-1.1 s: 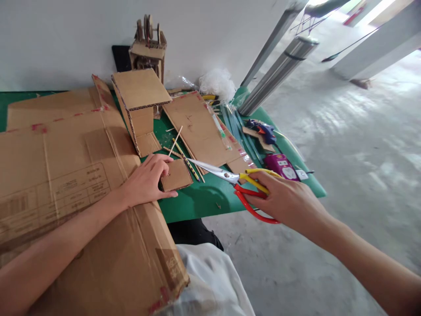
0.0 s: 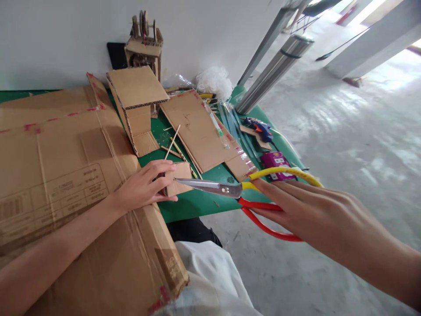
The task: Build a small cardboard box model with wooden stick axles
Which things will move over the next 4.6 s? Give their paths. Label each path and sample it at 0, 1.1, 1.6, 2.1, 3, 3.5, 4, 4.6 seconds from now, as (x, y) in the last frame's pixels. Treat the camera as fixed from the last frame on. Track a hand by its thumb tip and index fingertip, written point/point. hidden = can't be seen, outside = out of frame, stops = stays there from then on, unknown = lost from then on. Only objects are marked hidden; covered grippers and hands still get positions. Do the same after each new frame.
red and yellow scissors: (234, 190) hidden hidden (228, 186) (246, 191) (244, 186) (234, 189) (232, 195)
small cardboard box: (178, 178) (176, 179) (175, 178) (177, 177) (175, 188) stops
left hand: (176, 201)/(169, 186) (174, 194)/(170, 188) (176, 195)/(171, 186) (174, 190)/(167, 184) (164, 182)/(168, 182) (162, 178)/(169, 181) (162, 178)/(170, 181) (165, 179)/(171, 180)

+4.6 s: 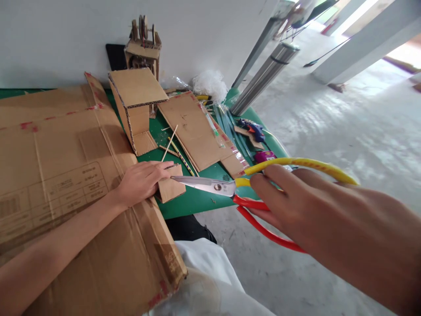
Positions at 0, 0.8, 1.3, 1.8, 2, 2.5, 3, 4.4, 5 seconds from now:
red and yellow scissors: (228, 189) (225, 188) (220, 192) (227, 187) (223, 188) (220, 186) (220, 186) (214, 185) (210, 184)
left hand: (164, 177)/(170, 177) (162, 177)/(167, 179) (161, 176)/(168, 180) (164, 176)/(167, 180) (163, 178)/(171, 177) (160, 172)/(163, 174) (164, 170)/(165, 171) (167, 172)/(168, 172) (161, 171)/(162, 171)
right hand: (291, 193)/(266, 196) (258, 191)/(257, 191) (228, 199)/(232, 197) (223, 198)/(234, 196) (222, 198)/(230, 195) (219, 195)/(227, 191) (220, 194)/(227, 190) (219, 191)/(229, 187) (218, 191)/(222, 179)

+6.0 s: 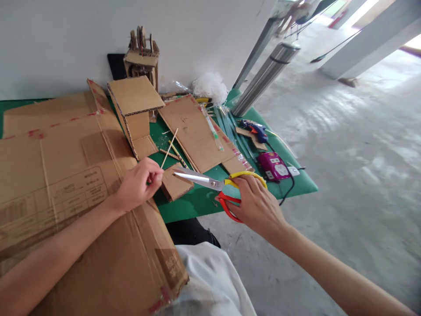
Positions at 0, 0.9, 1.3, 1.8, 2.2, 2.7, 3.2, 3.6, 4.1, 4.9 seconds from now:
red and yellow scissors: (219, 186) (233, 182) (226, 183) (221, 200) (216, 216) (209, 209) (210, 209) (213, 212) (214, 209) (220, 198)
small cardboard box: (177, 182) (177, 182) (177, 182) (172, 163) (170, 164) (173, 166) (170, 167) (170, 168) (171, 169) (171, 161)
left hand: (160, 176)/(160, 177) (222, 239)/(196, 248) (183, 186)/(184, 181) (173, 170)/(173, 162) (169, 171)/(170, 164) (172, 174)/(173, 170) (171, 178)/(173, 179) (173, 180)/(175, 178) (173, 179)/(171, 177) (176, 177)/(170, 179)
right hand: (220, 196)/(228, 179) (236, 193)/(246, 175) (231, 194)/(238, 177) (227, 212)/(231, 196) (235, 238)/(212, 238) (232, 228)/(204, 236) (227, 221)/(207, 236) (223, 228)/(209, 231) (230, 220)/(212, 234) (227, 217)/(227, 201)

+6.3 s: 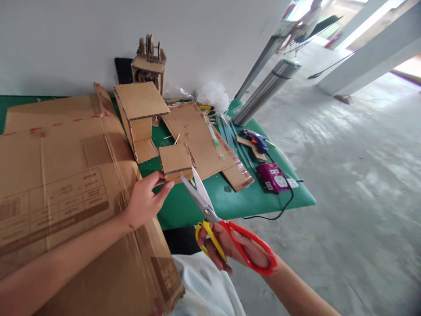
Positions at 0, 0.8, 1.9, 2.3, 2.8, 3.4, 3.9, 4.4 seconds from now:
red and yellow scissors: (210, 214) (207, 209) (201, 177) (204, 176) (204, 175) (209, 195) (205, 196) (202, 195)
small cardboard box: (176, 163) (171, 160) (160, 153) (159, 154) (160, 151) (163, 149) (163, 156) (162, 161)
left hand: (173, 183)/(170, 184) (172, 179)/(170, 174) (163, 171)/(158, 178) (169, 173)/(161, 178) (163, 170)/(160, 173) (161, 173)/(164, 176) (162, 177)/(163, 180) (161, 174)/(158, 178)
right hand: (233, 227)/(204, 244) (227, 229)/(192, 230) (203, 189)/(203, 204) (200, 191)/(202, 202) (196, 190)/(199, 196) (198, 195)/(197, 193) (199, 199)/(194, 202) (193, 197)/(191, 192)

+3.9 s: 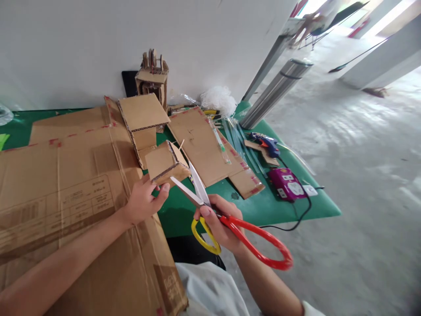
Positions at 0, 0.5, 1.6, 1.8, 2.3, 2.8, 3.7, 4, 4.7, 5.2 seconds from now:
red and yellow scissors: (207, 205) (203, 204) (216, 204) (215, 198) (213, 205) (249, 194) (220, 153) (220, 161) (218, 166) (218, 166)
small cardboard box: (166, 163) (164, 169) (165, 175) (165, 174) (165, 173) (164, 167) (165, 172) stops
long wooden stick: (182, 145) (182, 145) (182, 145) (182, 145) (182, 145) (182, 145) (182, 145) (182, 145) (180, 150) (261, 135)
left hand: (165, 185)/(166, 187) (164, 181)/(161, 185) (174, 191)/(172, 184) (173, 191)/(171, 185) (171, 188)/(170, 181) (165, 183)/(160, 177) (164, 182)/(155, 170) (164, 183)/(155, 170) (164, 182)/(156, 169) (164, 182)/(159, 165)
right hand: (201, 208)/(196, 210) (194, 206)/(193, 201) (209, 203)/(209, 208) (215, 194)/(213, 203) (204, 209)/(201, 200) (234, 188)/(237, 185) (221, 151)/(213, 144) (216, 164)/(207, 144) (178, 159)/(178, 161) (224, 142)/(212, 143)

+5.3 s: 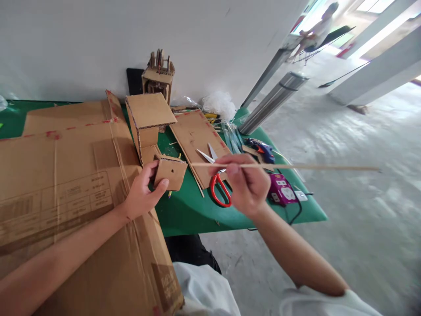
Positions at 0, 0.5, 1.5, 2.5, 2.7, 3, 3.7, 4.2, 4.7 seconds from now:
small cardboard box: (170, 174) (170, 174) (169, 173) (181, 172) (181, 183) (179, 187) stops
long wooden stick: (284, 167) (229, 206) (204, 190) (210, 177) (216, 181) (210, 181) stops
left hand: (168, 182)/(163, 164) (169, 182)/(165, 164) (171, 182)/(172, 175) (163, 181)/(163, 169) (170, 181)/(163, 157) (170, 188)/(174, 168) stops
right hand: (227, 165)/(213, 161) (193, 188)/(181, 184) (186, 181)/(181, 180) (216, 178)/(207, 174) (219, 179)/(210, 177) (215, 179)/(206, 180) (211, 181)/(203, 180) stops

